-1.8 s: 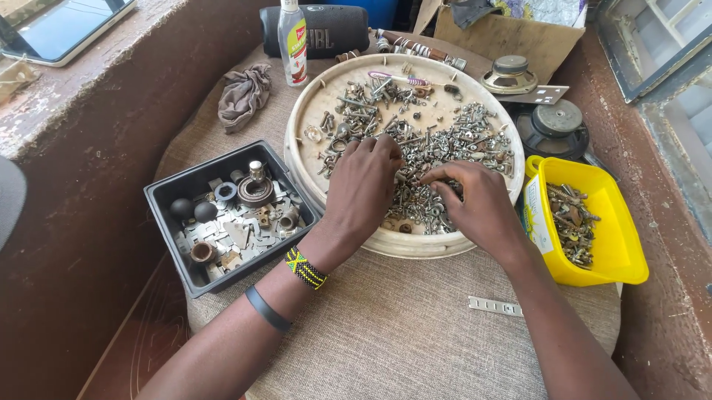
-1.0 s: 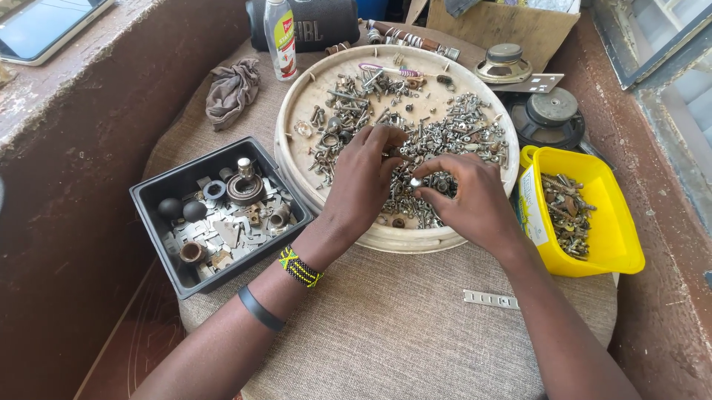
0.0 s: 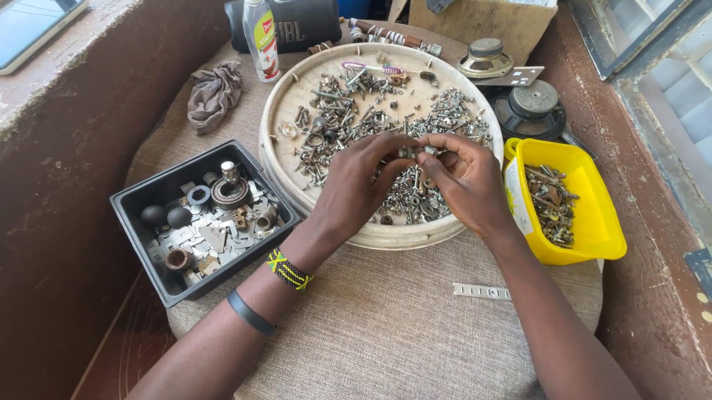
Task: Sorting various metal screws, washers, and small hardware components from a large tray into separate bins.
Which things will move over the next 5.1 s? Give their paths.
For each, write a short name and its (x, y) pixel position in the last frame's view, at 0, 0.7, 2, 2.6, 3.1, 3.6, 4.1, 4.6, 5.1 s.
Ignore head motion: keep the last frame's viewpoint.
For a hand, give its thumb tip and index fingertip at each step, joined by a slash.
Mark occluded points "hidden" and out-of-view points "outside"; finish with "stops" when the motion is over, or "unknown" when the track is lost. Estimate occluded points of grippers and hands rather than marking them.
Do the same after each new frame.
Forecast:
shiny silver cap nut: (432, 150) (594, 201) (564, 158) hidden hidden hidden hidden hidden hidden
large silver washer: hidden hidden hidden hidden hidden hidden (410, 185) (520, 170) (580, 206)
left hand: (414, 157)/(417, 137) (412, 163)/(412, 152) (428, 206)/(425, 194) (415, 203)/(416, 198) (390, 186)/(411, 167) (373, 179)/(407, 163) (404, 165)/(411, 160) (414, 169)/(415, 160) (414, 164)/(412, 156)
right hand: (423, 154)/(415, 142) (600, 213)/(596, 189) (571, 171)/(577, 164) (592, 187)/(594, 176) (430, 213)/(424, 208) (403, 206)/(399, 196) (422, 188)/(411, 179) (528, 165)/(532, 155) (595, 157)/(594, 146)

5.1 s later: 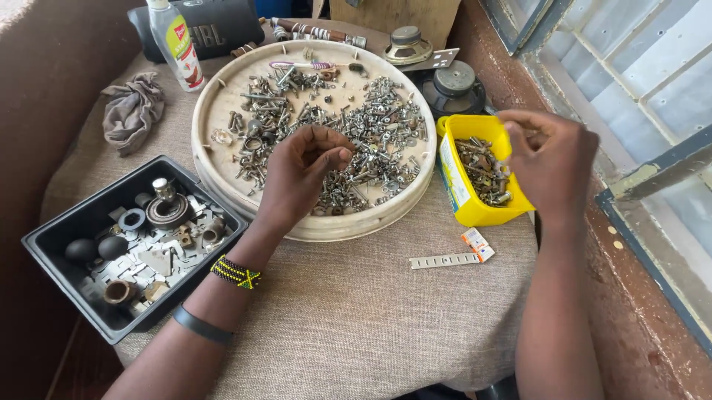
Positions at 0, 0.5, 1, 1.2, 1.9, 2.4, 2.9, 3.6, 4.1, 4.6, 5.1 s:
small silver nut: hidden (350, 164) (401, 142) (464, 129) hidden hidden hidden hidden hidden hidden hidden
left hand: (350, 153)/(347, 146) (355, 158)/(343, 127) (359, 196)/(355, 190) (358, 197)/(351, 190) (328, 150)/(322, 154) (266, 108)/(300, 131) (265, 111)/(299, 132) (267, 112)/(300, 134) (274, 118)/(306, 141) (276, 119)/(308, 141) (280, 123)/(326, 124)
right hand: (507, 123)/(504, 113) (358, 165)/(350, 150) (401, 151)/(398, 130) (464, 135)/(465, 121) (393, 208)/(376, 183) (347, 207)/(333, 183) (322, 190)/(309, 184) (325, 211)/(316, 172) (326, 186)/(317, 163) (336, 182)/(327, 166) (347, 148)/(331, 137)

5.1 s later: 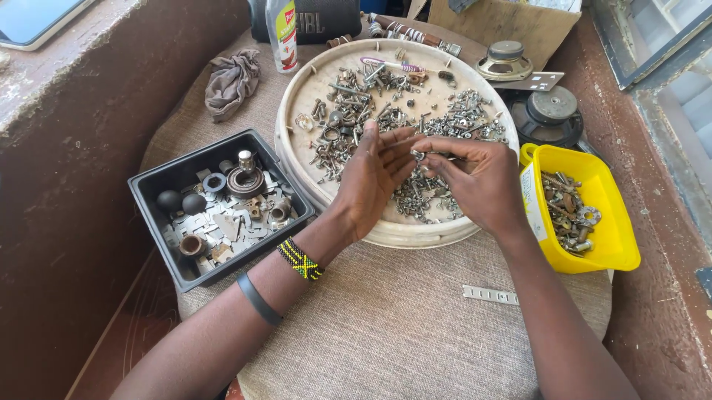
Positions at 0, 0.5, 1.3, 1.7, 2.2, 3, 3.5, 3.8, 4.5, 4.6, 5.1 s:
handful of mixed nuts and screws: hidden (395, 169) (400, 168) (397, 166) (404, 169) (408, 174) (409, 172) (413, 176) (410, 172) stops
silver metal ring: (418, 153) (409, 153) (398, 154) (396, 153) (402, 155) (407, 158) (409, 159) (410, 158) (411, 154) (412, 154) (410, 163)
left hand: (369, 121)/(411, 129) (389, 149)/(412, 151) (392, 145)/(418, 145) (389, 147)/(418, 149) (395, 146)/(421, 152) (405, 144)/(429, 154) (411, 142)/(439, 151) (413, 153)/(436, 156) (408, 147)/(438, 155) (410, 148)/(437, 155) (413, 147)/(435, 160)
right hand: (430, 158)/(418, 144) (420, 168)/(384, 146) (428, 156)/(427, 150) (426, 169)/(429, 146) (587, 189)/(591, 175) (424, 155)/(413, 143) (443, 141)/(437, 142) (451, 169)/(446, 162) (550, 180)/(548, 175) (493, 175)/(492, 164) (421, 165)/(419, 157)

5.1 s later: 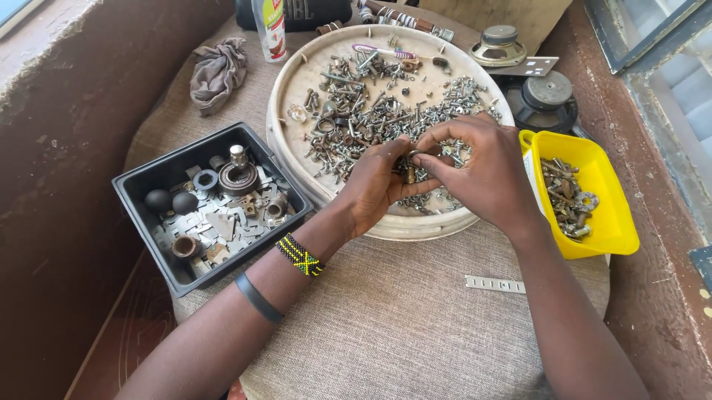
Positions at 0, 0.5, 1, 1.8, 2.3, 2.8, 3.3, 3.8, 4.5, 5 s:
silver metal ring: (412, 156) (488, 161) (578, 183) hidden hidden hidden hidden hidden hidden hidden
small dark nut: hidden hidden hidden (415, 144) (544, 184) hidden hidden hidden hidden hidden
left hand: (415, 139)/(437, 152) (405, 151)/(432, 140) (410, 129)/(445, 151) (408, 128)/(435, 151) (415, 163)/(438, 151) (418, 140)/(444, 161) (413, 136)/(429, 156) (419, 158)/(439, 152) (413, 139)/(444, 153) (399, 136)/(427, 152)
right hand: (423, 157)/(422, 148) (484, 170)/(485, 149) (579, 182)/(590, 170) (417, 155)/(425, 139) (557, 178)/(562, 171) (578, 177)/(567, 176) (413, 158)/(417, 138) (487, 151)/(491, 155) (528, 188)/(529, 184) (409, 188)/(416, 155)

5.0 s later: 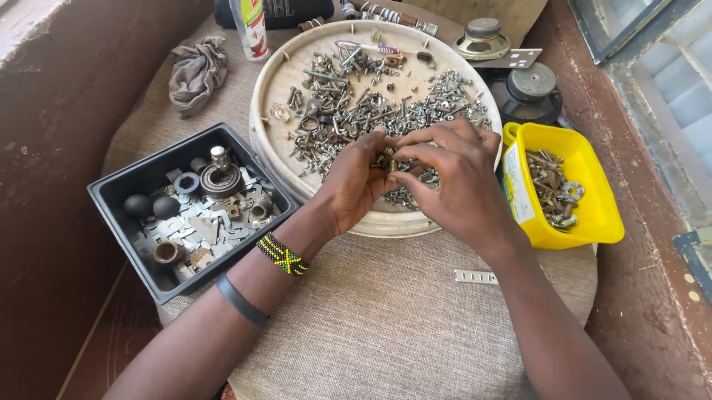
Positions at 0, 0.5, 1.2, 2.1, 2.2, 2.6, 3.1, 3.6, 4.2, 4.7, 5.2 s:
handful of mixed nuts and screws: (388, 162) (402, 170) (404, 166) (396, 165) (396, 166) (393, 164) (397, 166) (401, 166) (399, 165) (388, 161) (388, 166)
small brass fitting: (393, 166) (459, 167) (580, 188) hidden hidden hidden hidden hidden hidden hidden hidden
small silver nut: hidden hidden hidden hidden hidden (400, 171) (429, 152) (573, 176) hidden hidden hidden
left hand: (381, 131)/(410, 146) (406, 159)/(423, 147) (400, 141)/(425, 149) (385, 126)/(416, 140) (386, 127)/(417, 144) (385, 128)/(416, 147) (391, 133)/(422, 149) (399, 138)/(425, 149) (394, 131)/(424, 150) (382, 123)/(410, 145) (387, 129)/(415, 150)
right hand: (393, 182)/(398, 149) (446, 174)/(457, 161) (584, 200)/(593, 186) (419, 170)/(409, 144) (421, 173)/(415, 153) (410, 179)/(407, 165) (442, 153)/(439, 148) (583, 174)/(584, 173) (538, 177)/(534, 163) (393, 175)/(387, 148) (395, 165)/(386, 151)

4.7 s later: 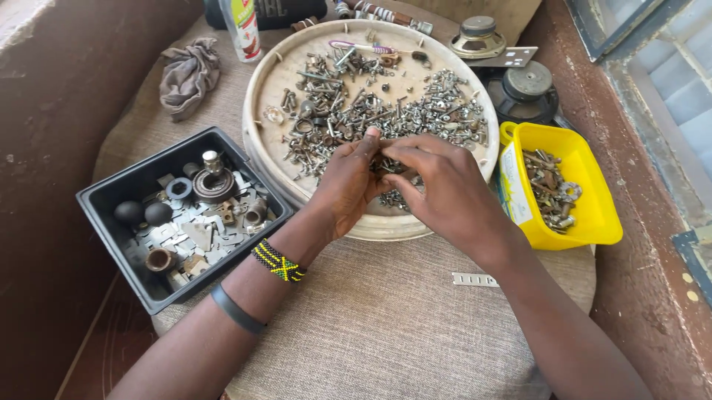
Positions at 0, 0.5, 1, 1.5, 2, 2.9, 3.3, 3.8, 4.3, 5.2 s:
handful of mixed nuts and screws: (384, 164) (383, 170) (393, 171) (395, 172) (398, 172) (375, 164) (380, 166) (383, 174) (392, 174) (389, 171)
small silver washer: hidden hidden (431, 151) (573, 167) (605, 172) hidden hidden hidden hidden hidden
small silver screw: hidden hidden hidden hidden hidden hidden hidden hidden (415, 150) (608, 165)
left hand: (377, 126)/(405, 148) (382, 133)/(411, 153) (388, 137)/(420, 152) (391, 133)/(423, 154) (392, 134)/(425, 154) (368, 132)/(398, 141) (374, 129)/(406, 138) (380, 131)/(409, 142) (390, 133)/(417, 146) (385, 130)/(420, 145)
right hand: (389, 179)/(382, 152) (391, 169)/(381, 154) (440, 155)/(435, 144) (569, 174)/(585, 158) (606, 172)/(605, 167) (392, 177)/(386, 154) (382, 174)/(380, 157) (387, 173)/(381, 165) (418, 159)/(413, 141) (607, 168)/(620, 152)

